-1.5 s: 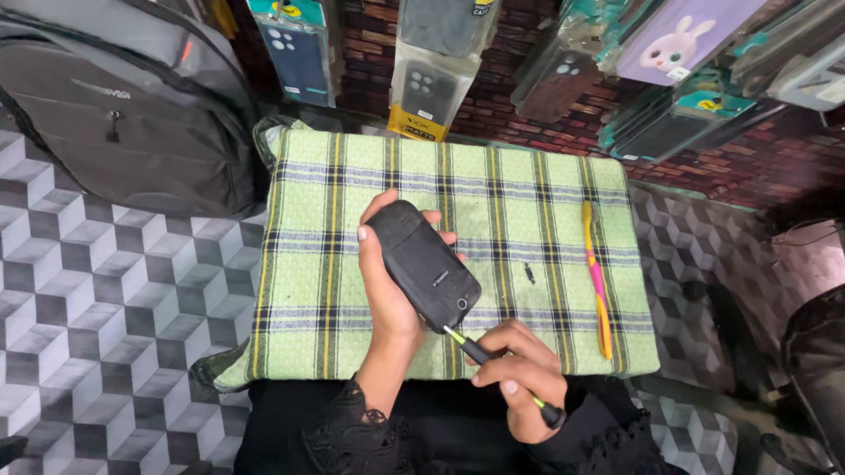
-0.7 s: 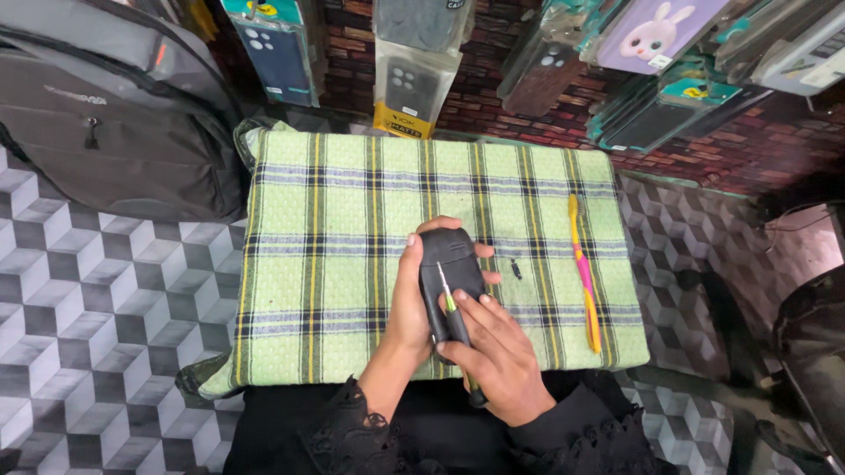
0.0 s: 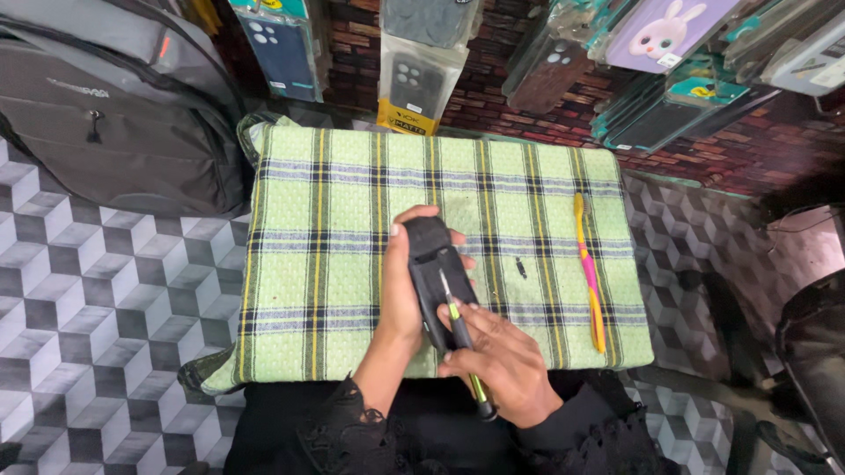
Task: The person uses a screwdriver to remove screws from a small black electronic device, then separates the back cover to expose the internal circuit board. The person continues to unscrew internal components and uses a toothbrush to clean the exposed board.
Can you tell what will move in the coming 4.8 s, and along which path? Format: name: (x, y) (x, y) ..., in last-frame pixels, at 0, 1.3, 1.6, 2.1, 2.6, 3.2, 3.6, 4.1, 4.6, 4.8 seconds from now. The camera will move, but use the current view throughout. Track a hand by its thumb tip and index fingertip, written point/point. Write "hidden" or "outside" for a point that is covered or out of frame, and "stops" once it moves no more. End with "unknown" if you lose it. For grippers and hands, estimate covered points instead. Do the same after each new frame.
small black mobile phone: (433, 264) (444, 283) (437, 279) (434, 278) (441, 280) stops
black phone back cover: (444, 292) (541, 248) (518, 272) (520, 271) (525, 276) stops
black and green screwdriver: (466, 350) (560, 280) (533, 291) (535, 296) (570, 329) (524, 339) (521, 342) (524, 345) (513, 353) (522, 344)
left hand: (392, 223)/(434, 211) (398, 218)/(455, 194) (376, 219)/(452, 198) (364, 222)/(446, 195) (422, 221)/(450, 207) (418, 226)/(446, 211) stops
right hand: (443, 361)/(458, 349) (552, 275)/(543, 287) (503, 295)/(520, 283) (508, 300)/(523, 284) (542, 326)/(549, 311) (503, 342)/(595, 336) (495, 350)/(580, 341) (497, 353)/(585, 349) (494, 363)/(576, 352) (516, 355)/(582, 345)

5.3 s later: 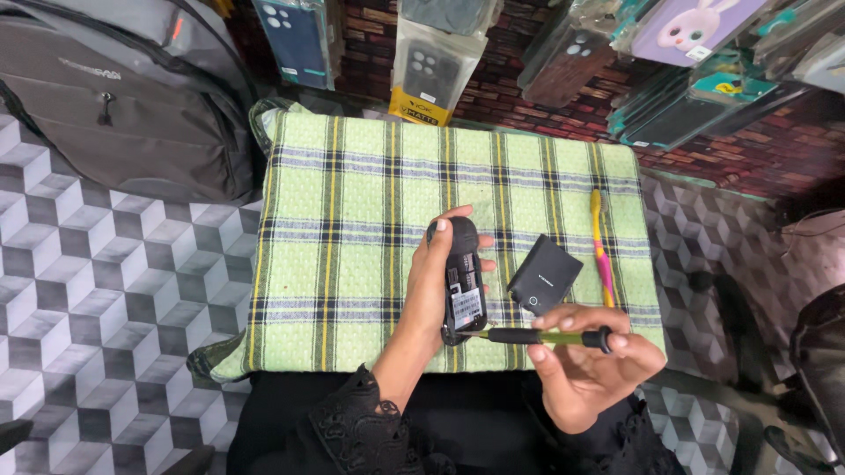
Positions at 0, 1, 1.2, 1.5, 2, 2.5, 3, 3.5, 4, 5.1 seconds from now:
black and green screwdriver: (539, 336) (547, 337) (546, 337) (546, 338) (547, 339) (547, 340) (546, 340) (546, 339) (544, 335) (568, 332)
right hand: (538, 346)/(613, 333) (549, 343)/(617, 336) (542, 343)/(619, 337) (535, 340)/(612, 334) (522, 351)/(619, 336) (516, 351)/(616, 338) (518, 349)/(605, 338) (524, 348)/(618, 338) (521, 342)/(614, 330) (546, 333)/(577, 302)

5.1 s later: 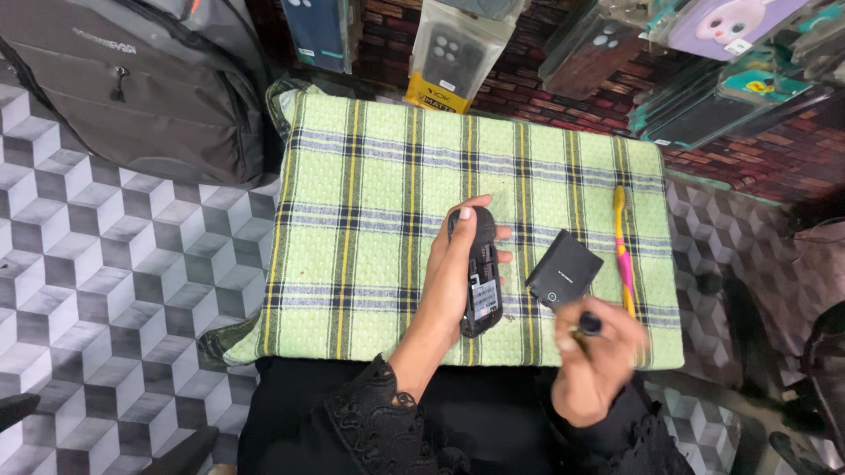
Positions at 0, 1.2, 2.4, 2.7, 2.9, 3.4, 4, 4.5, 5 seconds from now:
small black mobile phone: (482, 270) (465, 240) (480, 273) (479, 273) (479, 272) (479, 273) (467, 263) (460, 258) (472, 264)
black and green screwdriver: (585, 330) (510, 338) (506, 355) (502, 350) (516, 349) (514, 349) (577, 283) (550, 266) (582, 312)
left hand: (467, 208)/(490, 198) (484, 217)/(481, 199) (481, 214)/(490, 205) (477, 213)/(489, 204) (469, 210)/(486, 202) (474, 211)/(489, 204) (449, 197)/(466, 191) (440, 195)/(460, 186) (452, 199)/(471, 191)
right hand: (562, 331)/(597, 300) (478, 331)/(518, 287) (480, 334)/(526, 299) (479, 333)/(519, 298) (486, 334)/(529, 295) (482, 332)/(520, 289) (549, 275)/(589, 235) (547, 277)/(570, 227) (589, 320)/(668, 294)

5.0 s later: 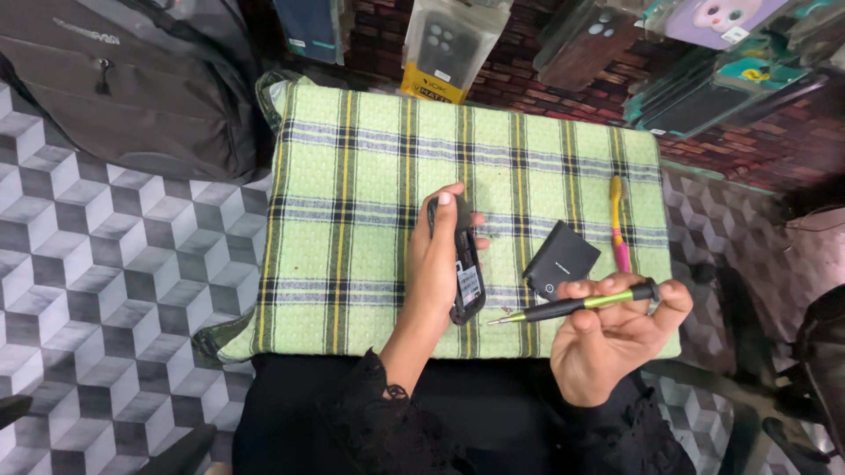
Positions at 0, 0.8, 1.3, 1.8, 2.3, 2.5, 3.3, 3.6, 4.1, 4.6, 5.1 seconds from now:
black and green screwdriver: (577, 305) (559, 313) (548, 315) (552, 314) (553, 314) (552, 312) (553, 300) (556, 307) (553, 307) (557, 313) (552, 318)
left hand: (445, 194)/(464, 186) (451, 199)/(471, 191) (439, 197)/(462, 188) (450, 200)/(471, 192) (450, 200)/(469, 192) (451, 201)/(469, 193) (459, 199)/(472, 193) stops
right hand: (584, 313)/(662, 286) (547, 315)/(633, 302) (532, 324)/(624, 307) (548, 323)/(630, 313) (547, 322)/(626, 296) (543, 324)/(626, 301) (548, 315)/(628, 278) (545, 319)/(628, 287) (533, 319)/(629, 285) (538, 328)/(635, 302) (527, 326)/(626, 306)

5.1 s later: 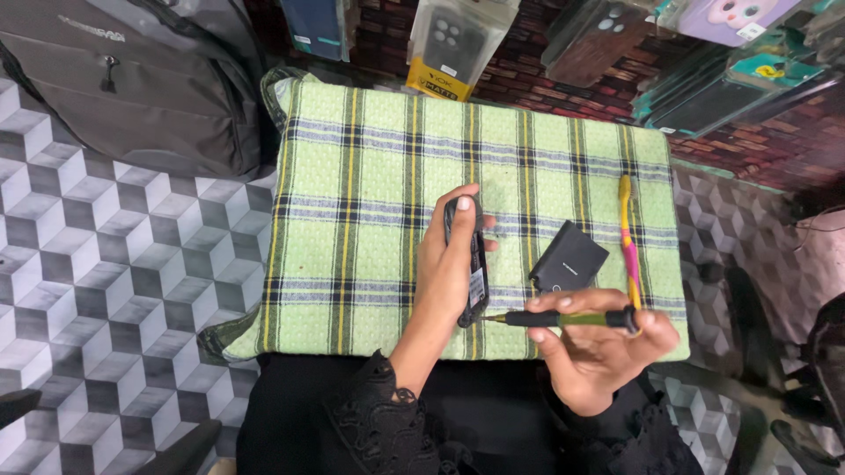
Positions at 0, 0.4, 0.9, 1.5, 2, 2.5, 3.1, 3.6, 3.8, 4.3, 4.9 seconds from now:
black and green screwdriver: (560, 318) (565, 326) (572, 319) (570, 320) (561, 318) (556, 319) (599, 257) (575, 255) (573, 256) (572, 259) (579, 259)
right hand: (534, 326)/(637, 307) (540, 334)/(649, 322) (555, 321)/(663, 314) (549, 323)/(653, 316) (534, 328)/(632, 312) (530, 322)/(624, 302) (576, 259)/(655, 269) (558, 257)/(637, 256) (555, 259)/(634, 260) (551, 264)/(632, 260) (557, 264)/(639, 249)

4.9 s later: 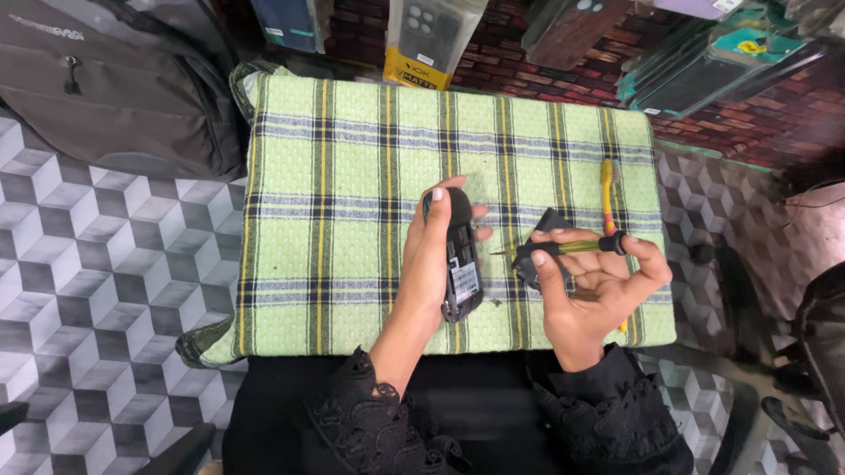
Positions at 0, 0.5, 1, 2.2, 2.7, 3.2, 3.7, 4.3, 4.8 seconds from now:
black and green screwdriver: (558, 248) (595, 254) (549, 304) (538, 309) stops
left hand: (435, 189)/(462, 180) (440, 188)/(471, 177) (418, 185)/(450, 175) stops
right hand: (538, 254)/(617, 237) (586, 258)/(682, 236) (528, 310)/(627, 291) (536, 322)/(615, 304) (532, 314)/(614, 306) (531, 321)/(617, 310) (537, 316)/(615, 297) (525, 320)/(610, 296) (525, 319)/(617, 301)

